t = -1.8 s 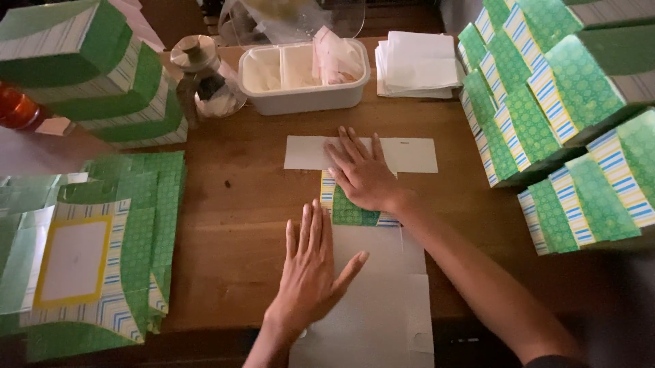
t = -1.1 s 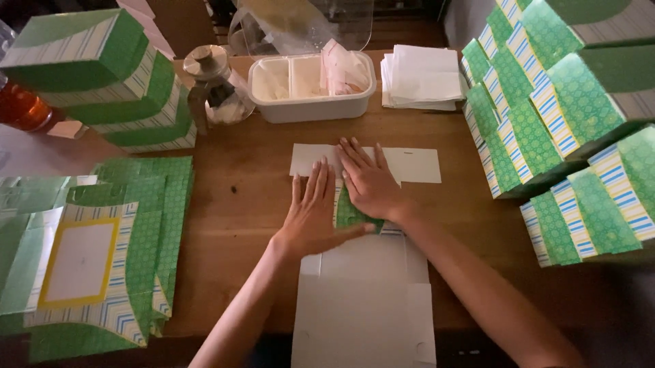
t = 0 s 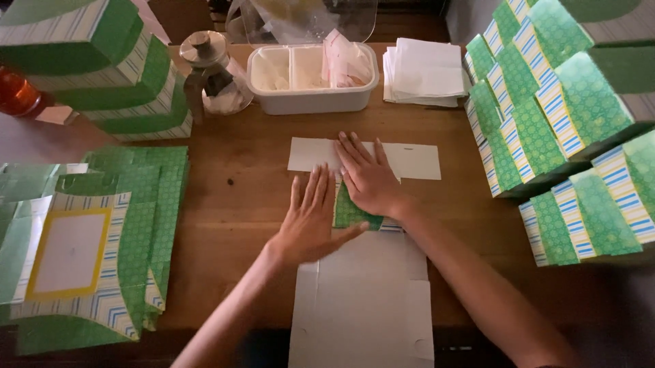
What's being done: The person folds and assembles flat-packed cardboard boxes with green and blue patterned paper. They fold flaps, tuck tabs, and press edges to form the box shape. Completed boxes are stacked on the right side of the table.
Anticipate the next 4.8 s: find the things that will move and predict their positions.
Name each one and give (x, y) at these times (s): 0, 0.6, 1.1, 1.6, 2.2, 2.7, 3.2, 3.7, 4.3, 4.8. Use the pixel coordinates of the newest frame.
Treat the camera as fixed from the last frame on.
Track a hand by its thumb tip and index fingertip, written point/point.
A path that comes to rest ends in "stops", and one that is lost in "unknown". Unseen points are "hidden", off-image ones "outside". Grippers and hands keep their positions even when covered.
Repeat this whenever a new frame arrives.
green patterned cardboard box blank: (363, 247) (363, 246) (364, 248) (365, 245) (366, 243) (372, 248) (385, 213) (407, 208) (370, 217) (340, 217)
left hand: (368, 233)/(334, 175) (369, 271)/(329, 199) (367, 305)/(325, 231) (364, 240)/(332, 168) (343, 234)/(344, 188) (347, 229)/(343, 160) (269, 134)/(292, 124) (306, 163)/(347, 162) (273, 147)/(322, 153) (277, 158)/(259, 170)
right hand: (342, 168)/(334, 141) (343, 167)/(335, 141) (343, 169)/(335, 141) (343, 168)/(335, 142) (347, 161)/(346, 157) (352, 184)/(360, 171) (409, 141)/(406, 126) (405, 120)/(389, 112) (399, 120)/(396, 127) (399, 139)/(398, 136)

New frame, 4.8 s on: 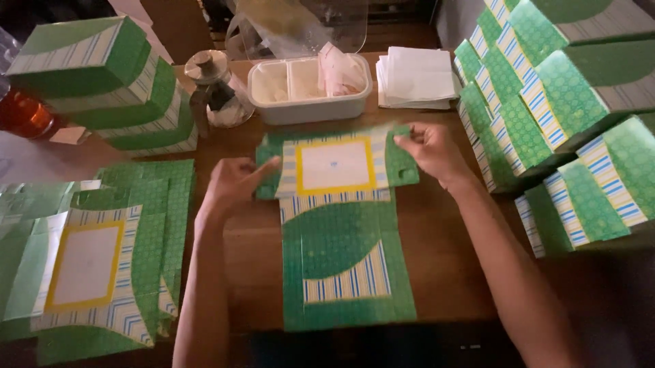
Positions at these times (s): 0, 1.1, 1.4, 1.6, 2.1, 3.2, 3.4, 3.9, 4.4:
green patterned cardboard box blank: (341, 220) (331, 238) stops
left hand: (278, 166)/(262, 179) (341, 202)/(335, 158) (341, 208)/(336, 171) (344, 210)/(336, 170) stops
right hand: (393, 142)/(392, 140) (342, 189)/(345, 169) (350, 213)/(351, 176) (344, 230)/(351, 196) (351, 225)/(352, 194) (343, 226)/(348, 195) (354, 246)/(355, 203) (351, 227)/(352, 193) (347, 186)/(345, 156)

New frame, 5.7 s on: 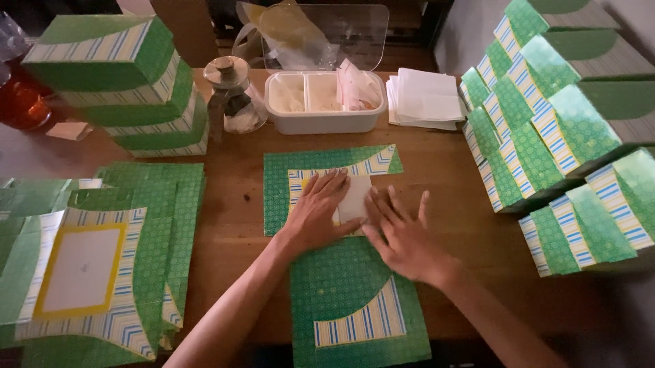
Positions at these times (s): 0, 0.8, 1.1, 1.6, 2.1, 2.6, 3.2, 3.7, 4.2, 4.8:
green patterned cardboard box blank: (346, 249) (345, 251) (346, 249) (348, 250) (362, 252) (370, 247) (377, 243) (377, 242) (368, 243) (369, 246)
left hand: (363, 225)/(349, 181) (358, 227)/(348, 181) (345, 196)/(343, 165) (309, 187)/(286, 154) (307, 185)/(293, 164) (299, 155)/(301, 152) (321, 221)/(299, 190) (317, 192)/(305, 161) (338, 214)/(340, 190) (335, 220)/(326, 176)
right hand: (364, 229)/(363, 200) (358, 225)/(361, 202) (373, 255)/(371, 226) (360, 204)/(359, 192) (341, 206)/(344, 183) (356, 188)/(367, 173) (363, 187)/(369, 172) (360, 186)/(364, 173) (360, 179)/(361, 162) (343, 201)/(344, 172)

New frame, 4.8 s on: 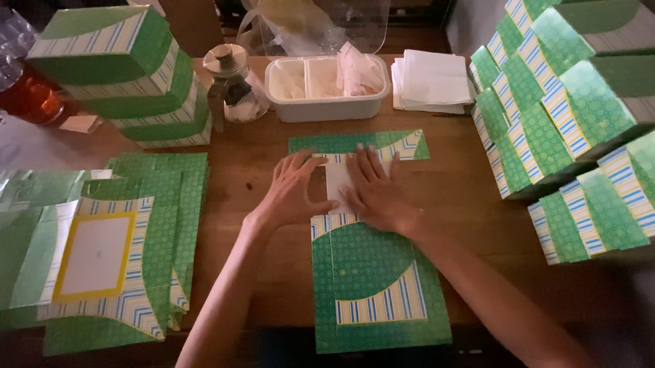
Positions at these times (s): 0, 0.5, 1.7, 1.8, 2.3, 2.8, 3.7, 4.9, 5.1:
left hand: (335, 207)/(326, 163) (331, 193)/(319, 151) (361, 239)/(341, 201) (362, 235)/(340, 196) (370, 236)/(333, 163) (384, 270)/(343, 196) (366, 229)/(333, 182) (378, 274)/(343, 195) (373, 250)/(339, 173)

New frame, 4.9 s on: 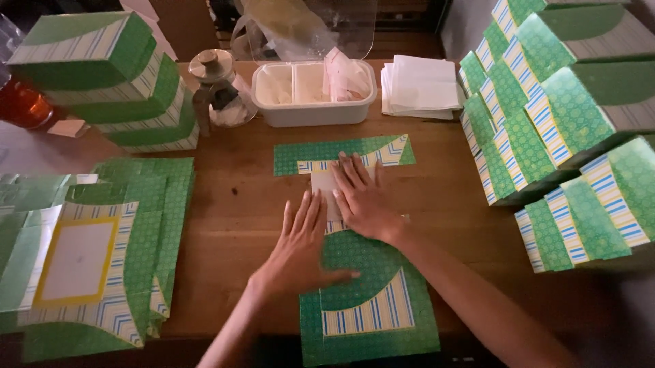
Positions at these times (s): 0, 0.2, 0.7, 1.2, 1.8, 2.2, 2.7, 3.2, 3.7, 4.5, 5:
green patterned cardboard box blank: (357, 242) (357, 242) (357, 241) (371, 239) (319, 206) (180, 115) (338, 229) (327, 216) (312, 217) stops
left hand: (358, 282)/(325, 201) (354, 257)/(323, 179) (339, 234)/(326, 174) (323, 200)/(313, 168) (260, 152)/(255, 131) (115, 84)/(125, 57) (357, 335)/(385, 261) (365, 260)/(359, 189) (367, 255)/(356, 183) (367, 257)/(354, 181) (367, 261)/(356, 186)
right hand: (334, 191)/(330, 163) (334, 189)/(329, 164) (332, 190)/(335, 164) (370, 183)/(364, 157) (395, 186)/(394, 146) (386, 167)/(387, 153) (410, 140)/(395, 158) (405, 131)/(400, 152) (366, 199)/(364, 190) (384, 283)/(386, 239) (373, 204)/(378, 173)

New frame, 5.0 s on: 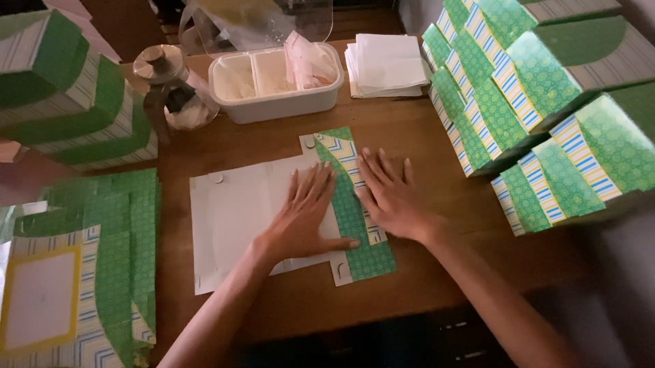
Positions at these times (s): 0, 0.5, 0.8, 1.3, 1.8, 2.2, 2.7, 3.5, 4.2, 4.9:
left hand: (359, 250)/(336, 175) (358, 250)/(336, 176) (357, 246)/(335, 170) (358, 249)/(335, 173) (357, 251)/(335, 175) (357, 249)/(335, 175) (354, 248)/(334, 170) (358, 249)/(334, 172) (358, 250)/(333, 172) (303, 169)/(297, 140)
right hand: (357, 191)/(357, 159) (362, 213)/(358, 183) (377, 277)/(375, 235) (369, 240)/(361, 206) (349, 180)/(346, 148) (355, 199)/(354, 164) (375, 277)/(374, 230) (357, 203)/(351, 173) (356, 212)/(354, 176) (352, 207)/(329, 207)

